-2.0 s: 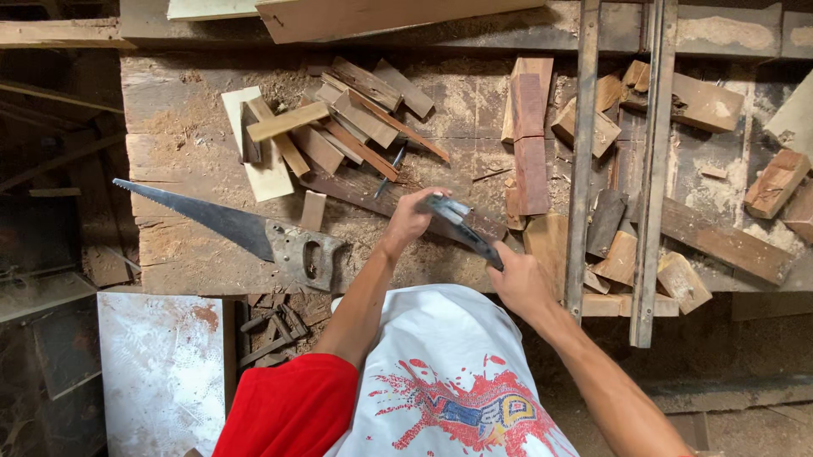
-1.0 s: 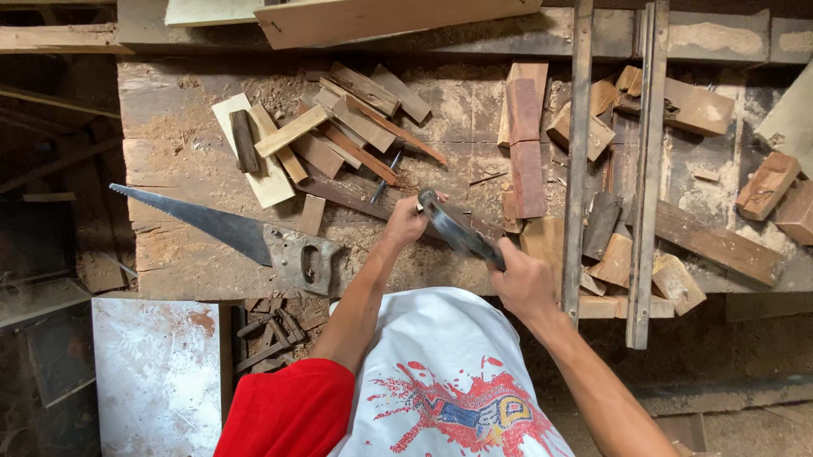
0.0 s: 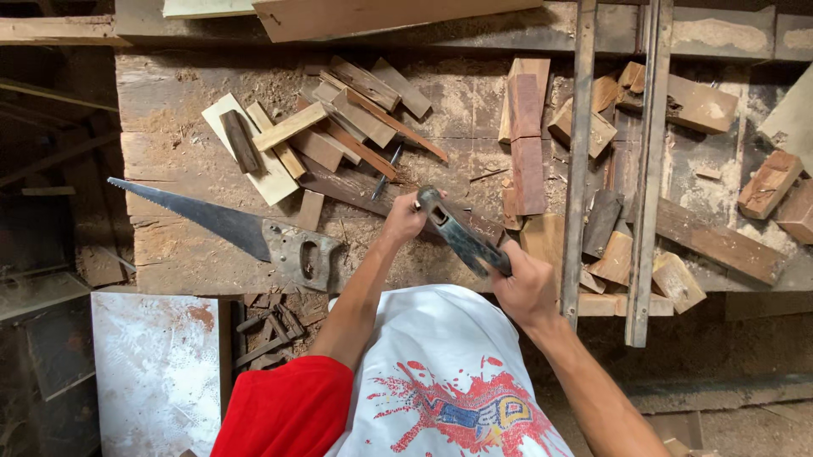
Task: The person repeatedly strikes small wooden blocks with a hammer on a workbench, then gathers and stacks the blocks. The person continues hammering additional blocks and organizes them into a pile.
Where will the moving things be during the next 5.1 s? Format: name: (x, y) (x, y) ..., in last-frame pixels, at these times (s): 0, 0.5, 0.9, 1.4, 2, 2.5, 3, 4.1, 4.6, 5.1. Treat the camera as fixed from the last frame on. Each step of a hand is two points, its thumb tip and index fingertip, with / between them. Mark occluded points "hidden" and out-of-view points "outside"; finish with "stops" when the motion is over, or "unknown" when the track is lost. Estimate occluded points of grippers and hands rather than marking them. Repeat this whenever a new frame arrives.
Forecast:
claw hammer with black handle: (466, 239) (472, 234) (466, 230) (462, 234) (478, 221) (460, 239) (460, 233) (452, 243) (450, 239) (443, 244)
right hand: (490, 260)/(503, 260) (502, 254)/(511, 255) (489, 259)/(495, 252) (478, 263)/(488, 257) (490, 252)/(497, 265) (473, 263)/(488, 277) (477, 263)/(491, 274) (466, 271)/(479, 279) (471, 269)/(481, 273) (465, 274)/(477, 277)

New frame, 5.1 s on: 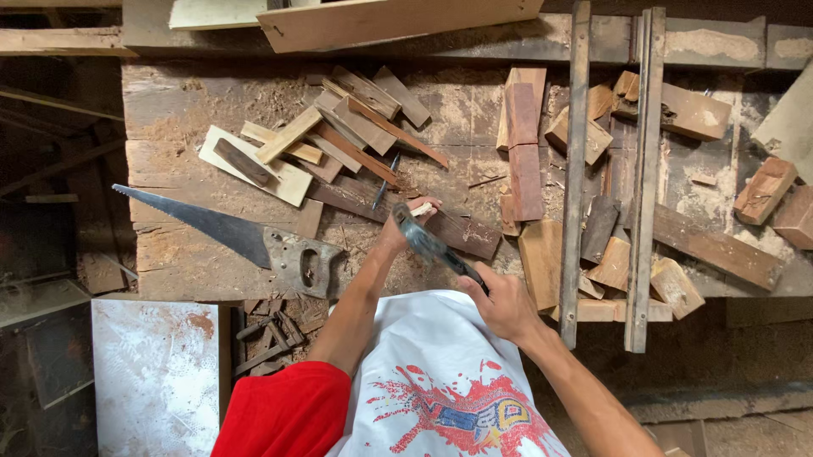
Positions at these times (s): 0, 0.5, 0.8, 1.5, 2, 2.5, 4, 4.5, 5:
claw hammer with black handle: (441, 250) (443, 256) (451, 244) (459, 239) (439, 252) (458, 235) (450, 249) stops
right hand: (463, 279)/(475, 283) (468, 286)/(482, 284) (471, 275)/(482, 282) (480, 281)/(488, 285) (467, 287)/(481, 289) (480, 271)/(485, 278) (468, 274)/(485, 285) (473, 271)/(486, 276) (475, 279)/(487, 280)

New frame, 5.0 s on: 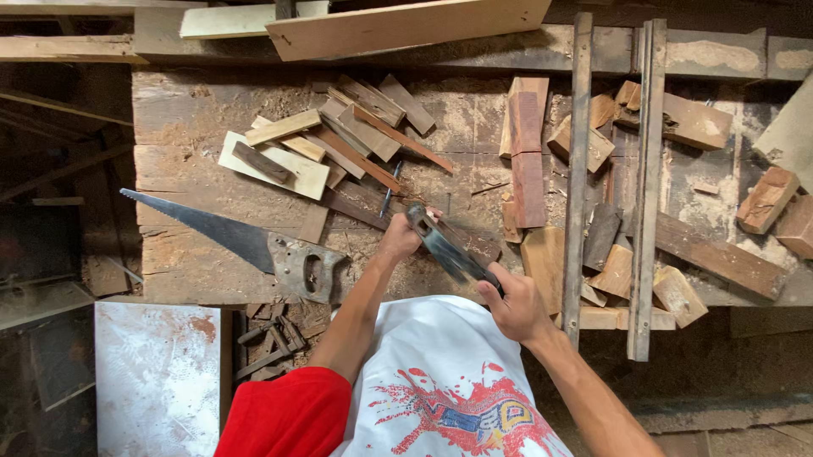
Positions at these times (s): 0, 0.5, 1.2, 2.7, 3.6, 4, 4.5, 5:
claw hammer with black handle: (452, 251) (442, 257) (454, 252) (475, 235) (463, 248) (457, 250) (457, 243) (461, 240)
small pale wooden block: (425, 216) (423, 216) hidden (411, 216) (416, 233) stops
left hand: (436, 223)/(441, 217) (435, 219)/(438, 213) (434, 223)/(441, 216) (414, 227)/(410, 209) (414, 231)/(387, 231) stops
right hand: (476, 281)/(489, 283) (471, 286)/(488, 290) (474, 277)/(490, 283) (493, 273)/(500, 297) (480, 272)/(491, 281) (472, 275)/(485, 290) (473, 271)/(478, 272) (480, 275)/(483, 282)

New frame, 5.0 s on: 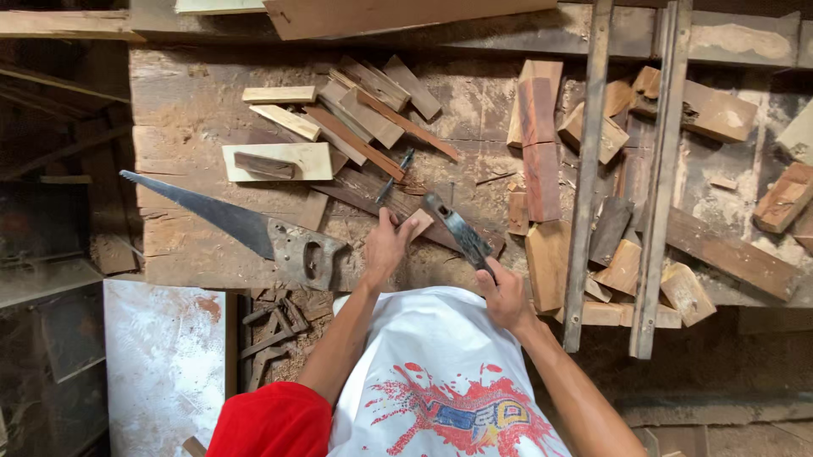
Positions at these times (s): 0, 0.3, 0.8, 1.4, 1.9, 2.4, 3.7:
right hand: (481, 272)/(484, 278) (473, 262)/(483, 276) (478, 257)/(486, 271) (471, 266)/(484, 280) (470, 261)/(480, 275) (467, 263)/(474, 275) (478, 255)/(485, 266)

